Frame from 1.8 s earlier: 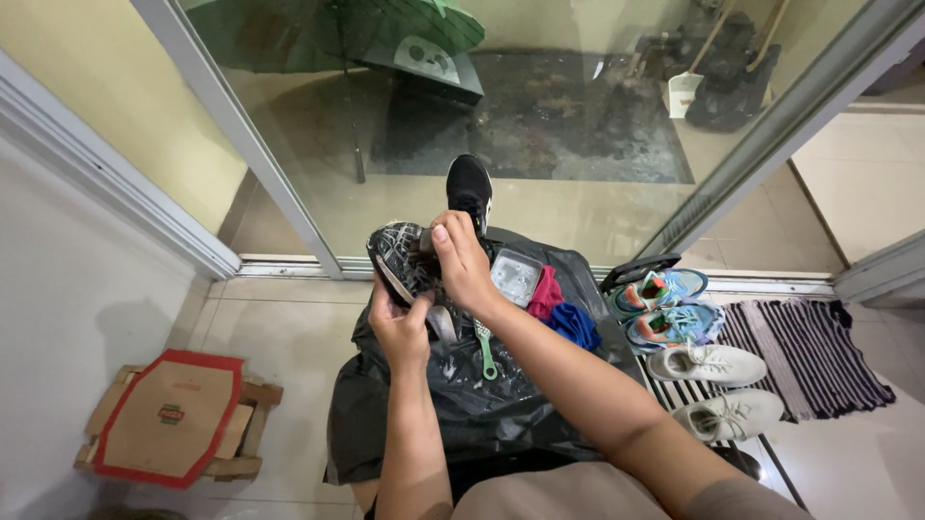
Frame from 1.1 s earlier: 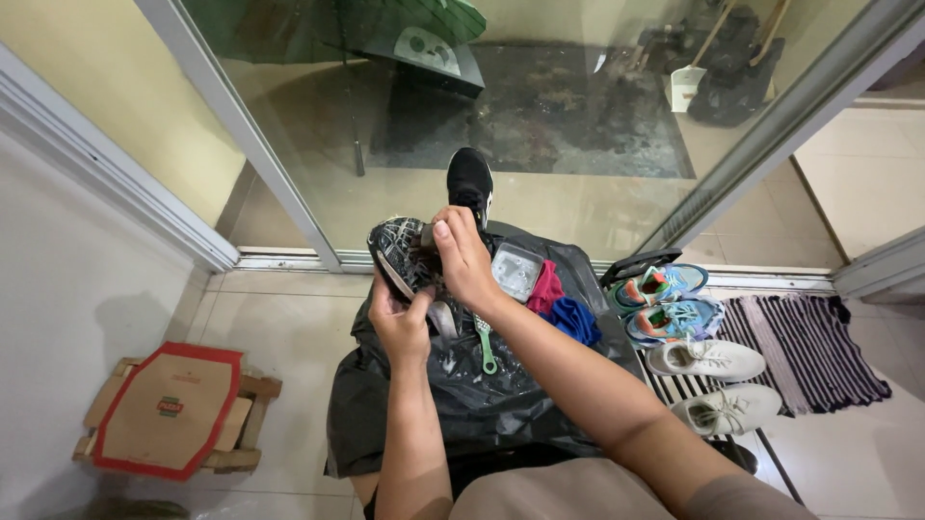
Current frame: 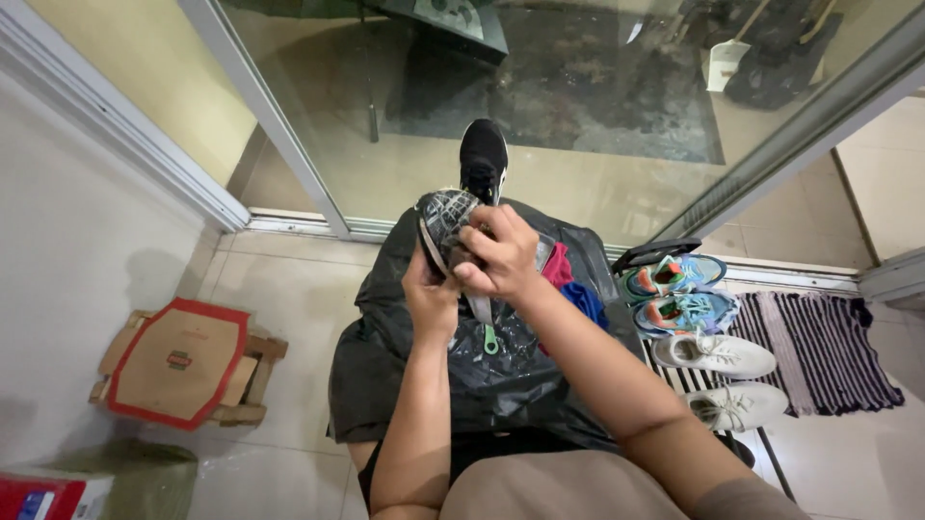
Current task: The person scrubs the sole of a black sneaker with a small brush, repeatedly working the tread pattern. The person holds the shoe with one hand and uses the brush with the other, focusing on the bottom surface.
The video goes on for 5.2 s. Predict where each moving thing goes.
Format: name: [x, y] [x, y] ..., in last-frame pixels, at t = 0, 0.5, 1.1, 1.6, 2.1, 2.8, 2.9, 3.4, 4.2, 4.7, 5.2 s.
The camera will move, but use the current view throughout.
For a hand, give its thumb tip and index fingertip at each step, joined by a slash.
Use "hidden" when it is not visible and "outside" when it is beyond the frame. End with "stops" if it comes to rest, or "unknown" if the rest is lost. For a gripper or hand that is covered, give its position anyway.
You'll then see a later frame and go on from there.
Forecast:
black sneaker with soapy treaded sole: [447, 234] [459, 229] [460, 226] [457, 221] [452, 235] [453, 246] [460, 247] [469, 256] [463, 242] [477, 250] [471, 241]
small dark scrubbing brush: [465, 248] [499, 217] [497, 218] [485, 231] [489, 235] [493, 248] [491, 256] [495, 273] [489, 256] [519, 229] [503, 247]
left hand: [467, 262]/[435, 222] [472, 264]/[439, 219] [475, 264]/[437, 219] [475, 262]/[436, 220] [469, 269]/[429, 233] [469, 283]/[433, 249] [467, 286]/[436, 246] [484, 291]/[458, 254] [479, 280]/[447, 238] stops
right hand: [453, 269]/[459, 240] [499, 220]/[500, 206] [507, 214]/[496, 209] [491, 228]/[490, 234] [502, 219]/[494, 234] [512, 236]/[497, 242] [515, 245]/[495, 246] [512, 277]/[493, 257] [487, 275]/[486, 251] [523, 233]/[520, 218] [507, 257]/[503, 236]

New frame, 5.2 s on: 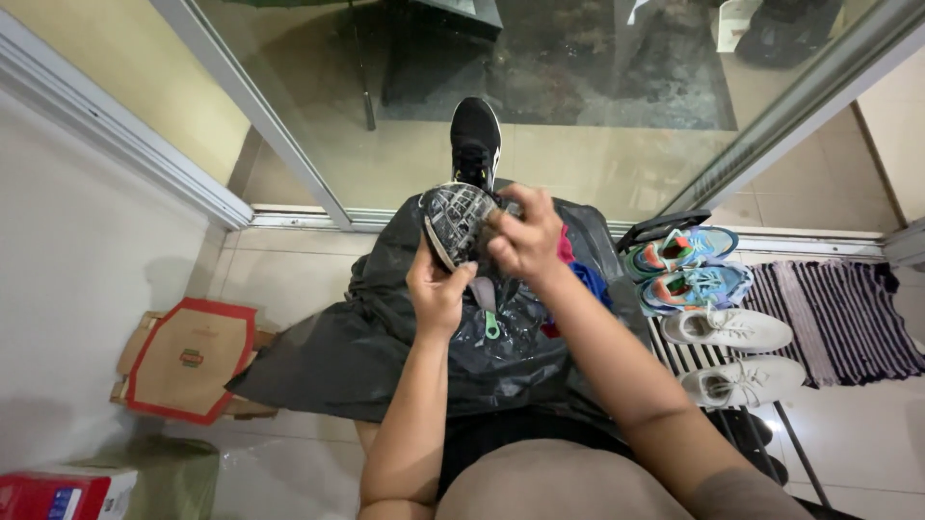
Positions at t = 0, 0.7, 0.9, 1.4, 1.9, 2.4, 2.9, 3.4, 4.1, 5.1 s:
black sneaker with soapy treaded sole: [458, 227] [462, 233] [458, 234] [466, 235] [459, 233] [457, 233] [455, 234] [462, 236] [466, 258] [457, 255]
small dark scrubbing brush: [491, 231] [496, 210] [486, 231] [510, 214] [492, 237] [500, 204] [485, 244] [497, 221] [545, 244] [517, 240]
left hand: [474, 264]/[437, 223] [483, 268]/[442, 231] [479, 270]/[439, 232] [480, 268]/[440, 228] [478, 265]/[437, 227] [475, 266]/[433, 230] [473, 267]/[433, 228] [478, 269]/[438, 230] [437, 263]/[391, 229] [467, 268]/[432, 247]
right hand: [495, 241]/[491, 220] [509, 192]/[507, 207] [488, 222]/[488, 229] [520, 206]/[512, 202] [493, 236]/[493, 223] [512, 200]/[507, 204] [491, 236]/[489, 233] [514, 215]/[511, 216] [544, 209]/[533, 223] [490, 247]/[509, 220]

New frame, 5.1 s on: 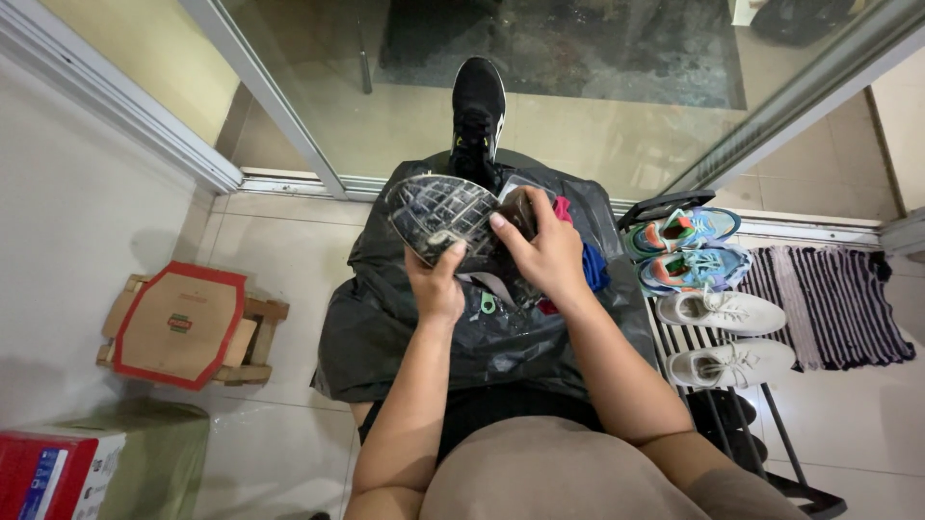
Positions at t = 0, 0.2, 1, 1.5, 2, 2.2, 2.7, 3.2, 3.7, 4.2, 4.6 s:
small dark scrubbing brush: [519, 214] [522, 210] [501, 221] [518, 197] [506, 209] [490, 238] [498, 226] [513, 210] [493, 241] [525, 216] [523, 223]
left hand: [466, 241]/[430, 217] [471, 241]/[445, 226] [483, 251]/[462, 233] [478, 245]/[454, 224] [474, 245]/[453, 228] [471, 246]/[451, 230] [475, 250]/[455, 234] [474, 250]/[452, 230] [471, 252]/[451, 234] [488, 255]/[470, 239] [492, 260]/[476, 244]
right hand: [491, 220]/[511, 192] [498, 218]/[519, 188] [488, 236]/[497, 211] [506, 204]/[514, 177] [496, 212]/[504, 188] [477, 247]/[484, 217] [485, 233]/[496, 207] [501, 214]/[511, 191] [481, 256]/[488, 223] [518, 215]/[522, 192] [523, 226]/[523, 205]

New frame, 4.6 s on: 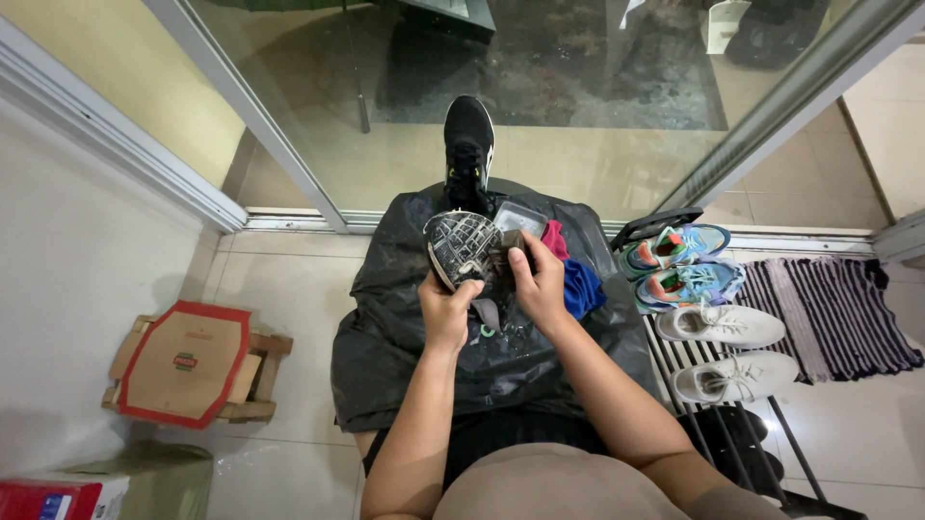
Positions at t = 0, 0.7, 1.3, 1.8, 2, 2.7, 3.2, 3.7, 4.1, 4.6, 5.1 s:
black sneaker with soapy treaded sole: [464, 251] [472, 254] [465, 256] [455, 256] [450, 253] [454, 250] [447, 245] [445, 246] [447, 244] [453, 255] [440, 253]
small dark scrubbing brush: [513, 246] [521, 248] [511, 250] [516, 245] [499, 252] [502, 235] [483, 263] [482, 252] [498, 250] [530, 248] [499, 241]
left hand: [485, 282]/[469, 267] [491, 286]/[475, 268] [482, 287]/[467, 268] [474, 284]/[452, 262] [466, 280]/[444, 260] [479, 282]/[462, 263] [470, 276]/[451, 255] [469, 280]/[450, 258] [467, 276]/[447, 254] [458, 274]/[434, 254] [466, 281]/[442, 260]
right hand: [513, 248]/[512, 229] [521, 250]/[519, 232] [513, 254]/[511, 235] [510, 247]/[520, 227] [491, 256]/[504, 237] [491, 239]/[504, 221] [471, 272]/[485, 243] [473, 264]/[484, 237] [485, 254]/[495, 231] [545, 222]/[537, 209] [490, 241]/[504, 216]

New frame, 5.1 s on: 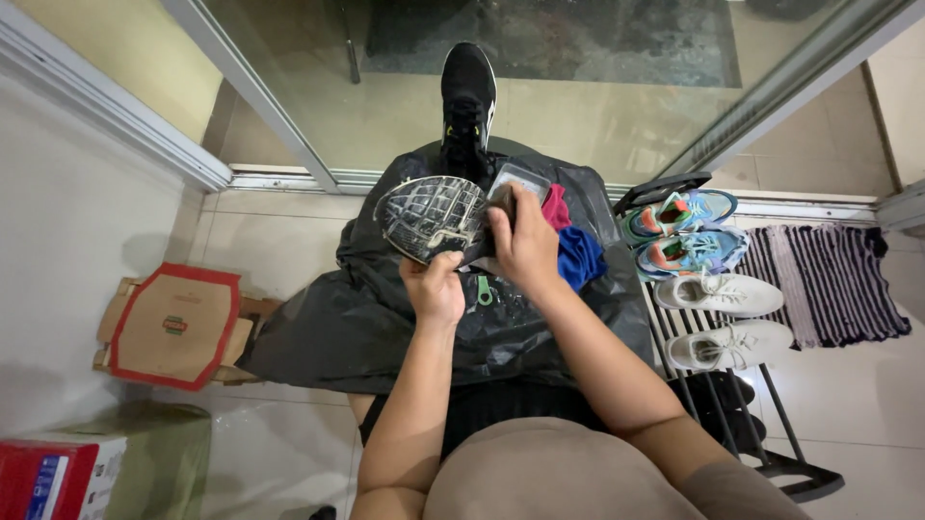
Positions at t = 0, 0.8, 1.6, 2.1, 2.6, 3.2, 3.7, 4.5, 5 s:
black sneaker with soapy treaded sole: [437, 221] [440, 218] [458, 217] [453, 217] [455, 219] [457, 218] [454, 217] [460, 218] [462, 215]
small dark scrubbing brush: [502, 209] [490, 242] [481, 236] [488, 245] [502, 223] [494, 237] [500, 228] [498, 241] [490, 238]
left hand: [464, 252]/[438, 229] [462, 254]/[441, 232] [481, 253]/[469, 230] [474, 259]/[465, 233] [473, 262]/[461, 242] [479, 256]/[468, 236] [475, 260]/[459, 235] [480, 257]/[466, 231] [485, 253]/[467, 231]
right hand: [491, 210]/[507, 182] [471, 269]/[492, 231] [476, 259]/[483, 214] [482, 269]/[490, 225] [495, 232]/[500, 217] [494, 261]/[494, 215] [495, 245]/[503, 213] [492, 264]/[504, 220] [481, 262]/[500, 215]

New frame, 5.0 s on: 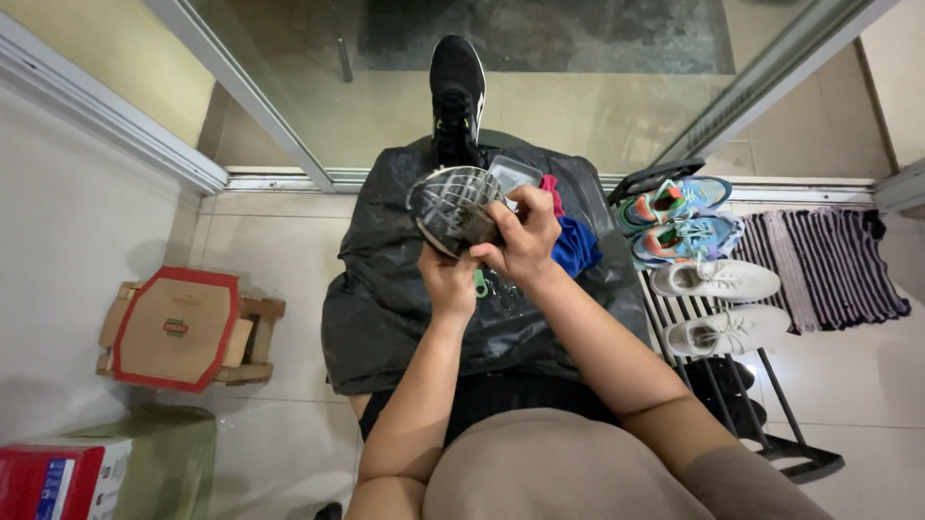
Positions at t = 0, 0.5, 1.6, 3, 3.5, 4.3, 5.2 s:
black sneaker with soapy treaded sole: [454, 208] [444, 208] [442, 204] [443, 198] [441, 190] [455, 194] [450, 193]
small dark scrubbing brush: [480, 228] [483, 231] [478, 227] [488, 173] [466, 211] [500, 177] [493, 202]
left hand: [478, 245]/[459, 224] [464, 248]/[448, 222] [465, 243]/[452, 221] [466, 231]/[438, 202] [469, 227]/[452, 207] [481, 230]/[459, 202] [477, 229]/[451, 200]
right hand: [471, 252]/[490, 205] [474, 256]/[488, 214] [468, 255]/[483, 209] [476, 174]/[504, 152] [452, 226]/[470, 192] [493, 184]/[501, 158] [486, 212]/[499, 187]

